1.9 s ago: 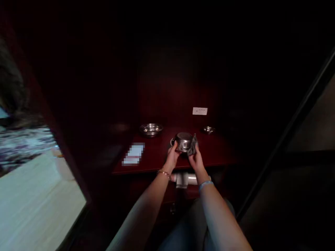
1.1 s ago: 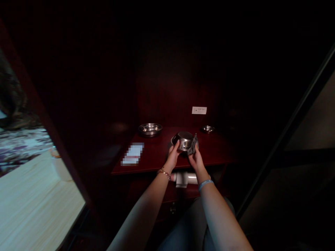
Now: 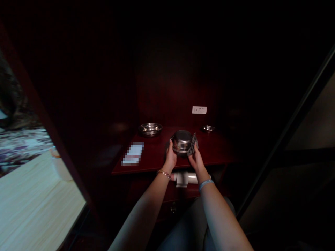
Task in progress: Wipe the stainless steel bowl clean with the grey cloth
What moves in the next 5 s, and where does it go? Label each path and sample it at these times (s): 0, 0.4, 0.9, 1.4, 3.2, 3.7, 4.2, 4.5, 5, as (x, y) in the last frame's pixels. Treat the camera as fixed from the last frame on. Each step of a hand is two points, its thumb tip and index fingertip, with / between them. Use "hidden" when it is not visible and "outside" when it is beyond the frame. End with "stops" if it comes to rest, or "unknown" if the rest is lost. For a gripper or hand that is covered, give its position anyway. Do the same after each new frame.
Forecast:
stainless steel bowl: (183, 142) (182, 142) (180, 149) (178, 151) (178, 151) (174, 151) (173, 150) (179, 153) (178, 149)
grey cloth: (193, 145) (190, 145) (202, 145) (182, 143) (189, 145) (174, 142) (169, 144) (176, 139) (189, 146)
left hand: (172, 141)/(176, 139) (177, 141)/(179, 140) (168, 143)/(171, 142) (171, 143)/(175, 141) (171, 144)/(172, 143) stops
right hand: (194, 143)/(190, 141) (192, 143)/(189, 141) (207, 143)/(206, 141) (181, 147)/(181, 141) (189, 146)/(191, 144) (175, 144)/(176, 140) (169, 145)/(169, 141) (177, 137)/(180, 136) (191, 147)/(192, 145)

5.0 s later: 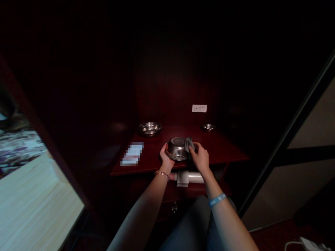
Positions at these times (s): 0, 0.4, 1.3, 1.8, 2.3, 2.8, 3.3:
grey cloth: (189, 145) (182, 146) (164, 145) (176, 138) (190, 140) (181, 146) (178, 144)
right hand: (191, 146)/(193, 144) (184, 154)/(185, 148) (165, 145)/(165, 145) (176, 135)/(179, 135) (191, 140)/(194, 140) (184, 150)/(186, 147) (188, 143)/(186, 138)

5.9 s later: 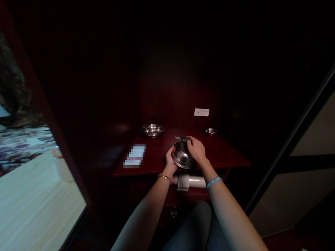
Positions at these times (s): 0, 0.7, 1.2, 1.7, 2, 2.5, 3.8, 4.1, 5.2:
stainless steel bowl: (183, 155) (178, 148) (179, 145) (187, 142) (196, 140) (196, 140) (195, 141) (194, 140) (192, 140)
grey cloth: (183, 140) (188, 147) (190, 142) (193, 150) hidden hidden hidden hidden hidden
left hand: (174, 146)/(178, 144) (167, 146)/(173, 143) (171, 143)/(176, 141) (194, 157)/(191, 153) (185, 146)/(179, 143) (190, 147)/(188, 145) (188, 146)/(189, 147) (187, 145)/(187, 146) (186, 145)/(185, 146)
right hand: (189, 141)/(186, 138) (184, 159)/(191, 145) (187, 154)/(192, 141) (192, 152)/(193, 145) (192, 149)/(194, 145) stops

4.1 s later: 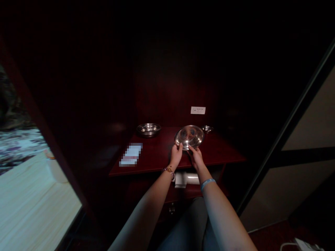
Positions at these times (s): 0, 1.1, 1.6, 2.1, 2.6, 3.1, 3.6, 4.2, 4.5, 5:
left hand: (182, 143)/(183, 144) (181, 143)/(181, 144) (179, 144)/(179, 146) (187, 146)/(186, 145) (182, 146)/(179, 141) (187, 146)/(185, 144) (182, 146)/(180, 142) (180, 145)/(175, 140) (183, 145)/(180, 143) (179, 144)/(176, 141)

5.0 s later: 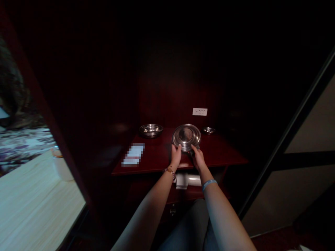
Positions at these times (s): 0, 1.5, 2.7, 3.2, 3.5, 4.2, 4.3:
grey cloth: (193, 151) (192, 151) (189, 139) (179, 142) (186, 148) (183, 147) (183, 150)
left hand: (181, 145)/(179, 142) (182, 144)/(180, 144) (184, 146)/(181, 142) (175, 141)/(180, 142) unknown
right hand: (191, 146)/(191, 145) (190, 147)/(190, 148) (196, 144)/(193, 134) (182, 147)/(177, 142) (187, 151)/(184, 150) (188, 152)/(179, 145) (189, 154)/(179, 148)

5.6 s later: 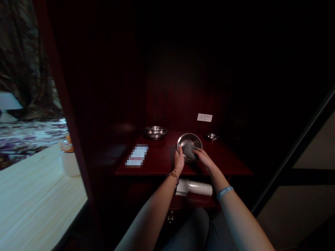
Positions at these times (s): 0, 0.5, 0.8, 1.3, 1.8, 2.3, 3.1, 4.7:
grey cloth: hidden (188, 149) (189, 149) (193, 147) (187, 153) (185, 152) (183, 144) (188, 148)

